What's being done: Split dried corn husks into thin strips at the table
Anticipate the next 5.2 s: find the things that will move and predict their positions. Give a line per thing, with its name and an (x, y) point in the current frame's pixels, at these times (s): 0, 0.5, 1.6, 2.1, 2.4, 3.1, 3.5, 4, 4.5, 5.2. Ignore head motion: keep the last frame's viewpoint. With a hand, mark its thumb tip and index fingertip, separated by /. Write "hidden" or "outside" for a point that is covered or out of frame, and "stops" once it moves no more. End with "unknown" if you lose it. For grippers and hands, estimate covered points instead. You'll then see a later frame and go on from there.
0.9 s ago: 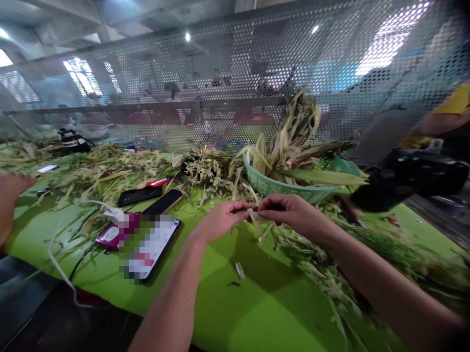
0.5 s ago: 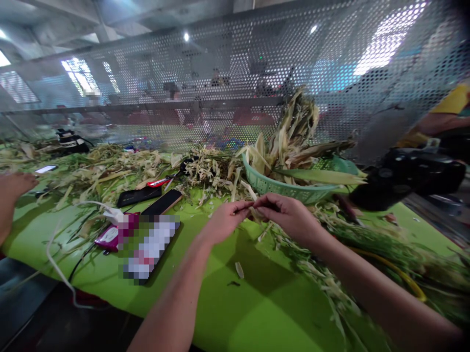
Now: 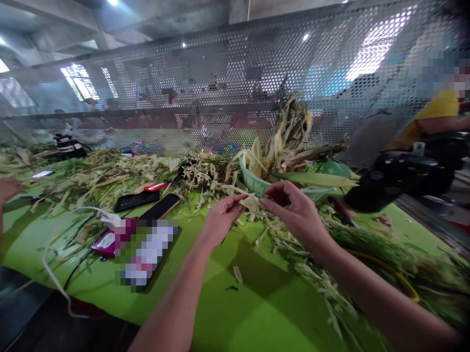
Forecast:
pale dried corn husk piece: (251, 203) (256, 202) (253, 202) (247, 198) (241, 199) (255, 207) (259, 217) (246, 201) (239, 196) (255, 206)
left hand: (246, 206)/(250, 196) (246, 212)/(248, 206) (250, 210)/(257, 201) (243, 208)/(251, 199) (239, 207)/(242, 206) (250, 214)/(258, 212) (258, 224)/(264, 226) (253, 213)/(258, 213) (245, 206)/(243, 209) (255, 209)/(259, 219)
right hand: (262, 199)/(265, 197) (249, 213)/(246, 204) (244, 217)/(246, 205) (248, 210)/(251, 212) (252, 205)/(259, 215) (265, 196)/(266, 189) (256, 207)/(257, 211) (269, 192)/(271, 186) (256, 203)/(265, 212) (262, 198)/(264, 204)

